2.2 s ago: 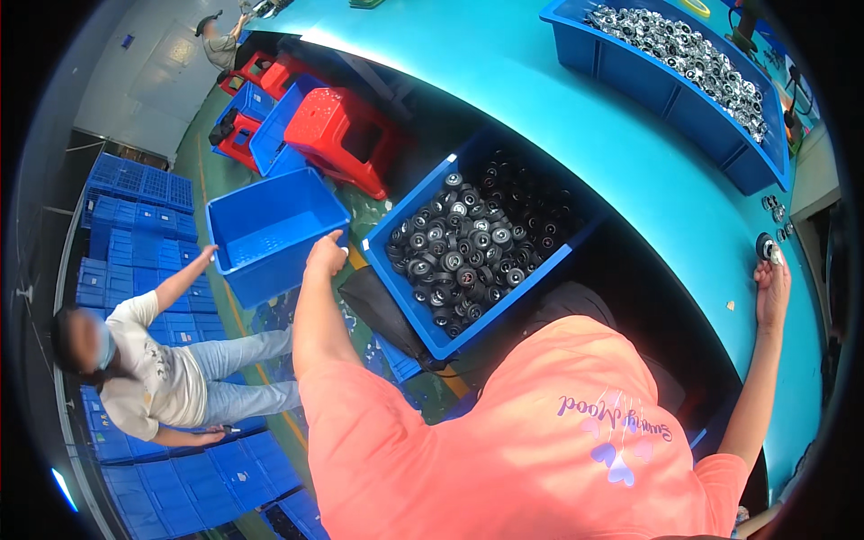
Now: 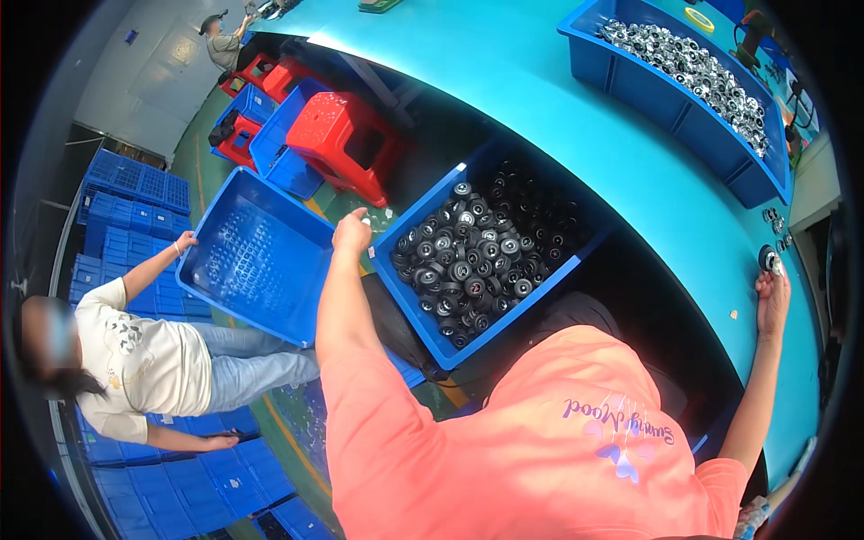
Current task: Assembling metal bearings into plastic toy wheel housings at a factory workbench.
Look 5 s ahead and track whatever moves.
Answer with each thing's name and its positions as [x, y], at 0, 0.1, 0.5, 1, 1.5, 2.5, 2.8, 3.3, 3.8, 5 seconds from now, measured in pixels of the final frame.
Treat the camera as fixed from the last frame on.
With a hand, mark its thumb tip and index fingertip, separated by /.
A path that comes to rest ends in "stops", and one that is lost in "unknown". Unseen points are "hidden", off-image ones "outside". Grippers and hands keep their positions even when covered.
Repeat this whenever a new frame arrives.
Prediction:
empty blue plastic bin: [261, 256] [262, 256] [304, 247] [316, 257] [318, 256] [481, 185] stops
left hand: [360, 230]/[361, 213] [360, 225]/[360, 209] [338, 250]/[336, 237] [346, 279]/[345, 271] [359, 261]/[358, 253] [669, 218]/[682, 202] [763, 254]/[770, 231] [772, 254]/[778, 239] [770, 253]/[774, 243] [765, 247]/[769, 242]

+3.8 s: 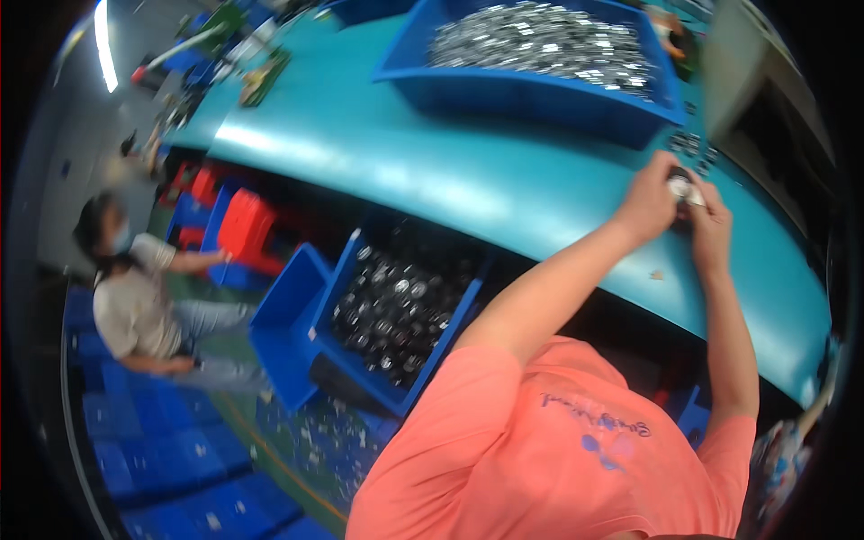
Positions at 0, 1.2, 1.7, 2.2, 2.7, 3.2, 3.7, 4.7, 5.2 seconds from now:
left hand: [676, 186]/[677, 172] [667, 182]/[672, 173] [672, 181]/[677, 173] [676, 205]/[678, 166] [672, 205]/[682, 173] [672, 187]/[677, 172] [677, 203]/[677, 169] stops
right hand: [689, 195]/[683, 174] [673, 205]/[673, 175] [684, 198]/[677, 176] [681, 200]/[672, 176] [678, 193]/[673, 185] [687, 187]/[673, 183] stops

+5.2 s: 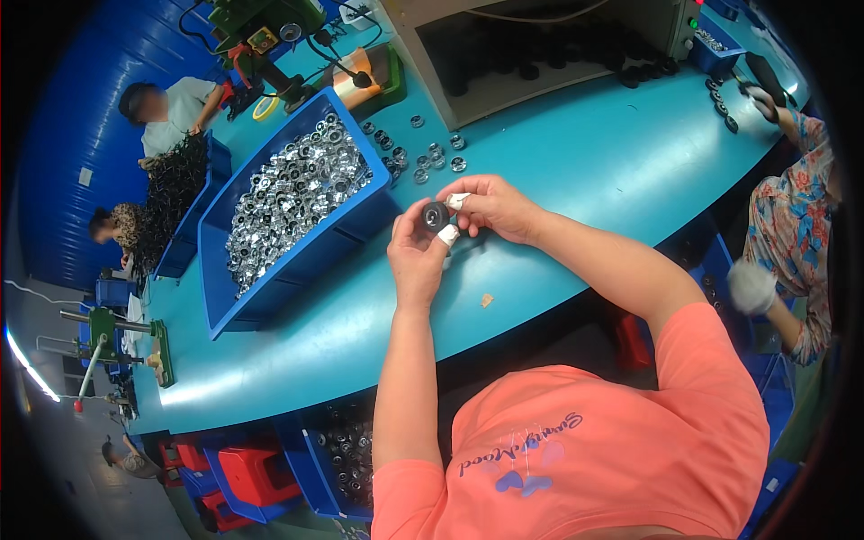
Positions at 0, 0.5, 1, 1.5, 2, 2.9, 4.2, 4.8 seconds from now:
black toy wheel with chrome hub: [435, 216] [432, 217] [431, 216] [311, 410] hidden hidden hidden hidden
handful of black rubber tires: hidden hidden hidden hidden hidden hidden [502, 176] [508, 142]
black rubber tire: hidden hidden hidden hidden hidden hidden [482, 162] [449, 192]
left hand: [451, 226]/[431, 201] [410, 220]/[451, 210] [417, 221]/[449, 209] [297, 395]/[312, 403] [351, 421]/[349, 421] [518, 245]/[523, 237] [473, 202]/[455, 173] [470, 205]/[447, 173]
right hand: [451, 203]/[438, 203] [447, 236]/[433, 207] [447, 235]/[433, 208] [487, 136]/[481, 130] [480, 126]/[473, 114] [462, 84]/[460, 65] [483, 166]/[474, 148] [475, 185]/[461, 166]

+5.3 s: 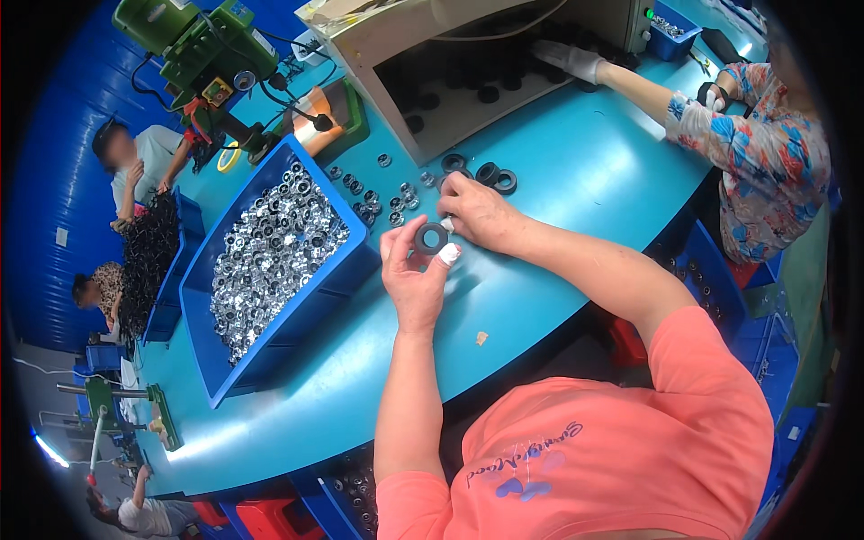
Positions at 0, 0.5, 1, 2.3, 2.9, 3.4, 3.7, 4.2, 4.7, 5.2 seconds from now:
black rubber tire: [431, 239] [426, 239] [415, 236] [411, 237] [413, 235] [413, 235] [412, 236] [415, 233] [412, 234] [426, 224]
chrome wheel hub: hidden [451, 217] [444, 202] [444, 205] [441, 204] [441, 209] [436, 209] [433, 217] [428, 240] [439, 231]
left hand: [455, 248]/[426, 218] [448, 245]/[419, 220] [388, 239]/[423, 217] [387, 241]/[404, 216] [388, 238]/[414, 230] [388, 238]/[415, 229] [388, 238]/[414, 229] [391, 237]/[411, 225] [405, 236]/[412, 232] [422, 237]/[423, 230]
right hand: [455, 223]/[444, 213] [453, 225]/[445, 213] [443, 215]/[434, 200] [447, 216]/[435, 204] [446, 218]/[431, 203] [446, 226]/[440, 206] [442, 224]/[431, 200] [438, 231]/[428, 208] [437, 242]/[428, 233] [434, 239]/[433, 231]

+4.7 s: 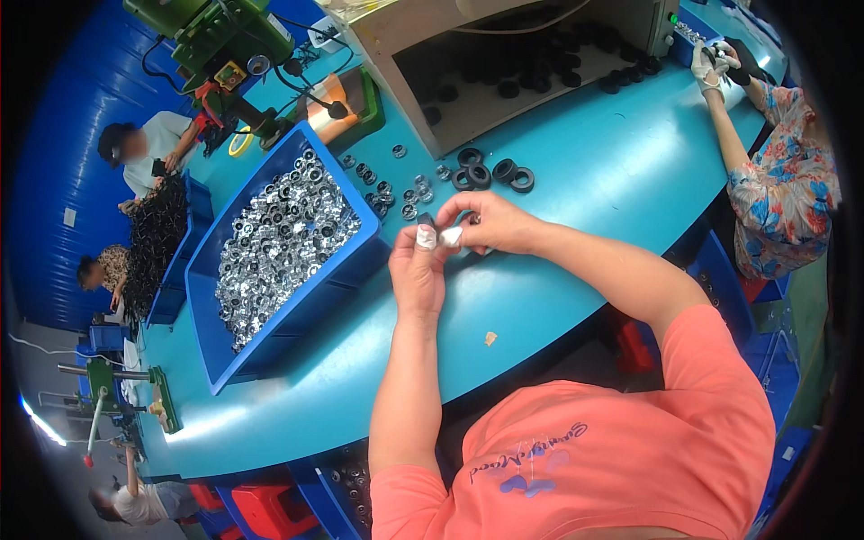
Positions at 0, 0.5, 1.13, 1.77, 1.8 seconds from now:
black rubber tire: [427, 227] [442, 217] [439, 223] [430, 223] [430, 224]
chrome wheel hub: [443, 234] [456, 225] [453, 225] [462, 196] [459, 196]
left hand: [420, 229]/[427, 225] [437, 231]/[438, 224] [433, 232]/[436, 226] [417, 229]/[425, 225] [416, 229]/[424, 225]
right hand: [452, 237]/[444, 227] [449, 233]/[448, 225] [452, 235]/[448, 230] [464, 202]/[440, 181] [462, 205]/[438, 182]

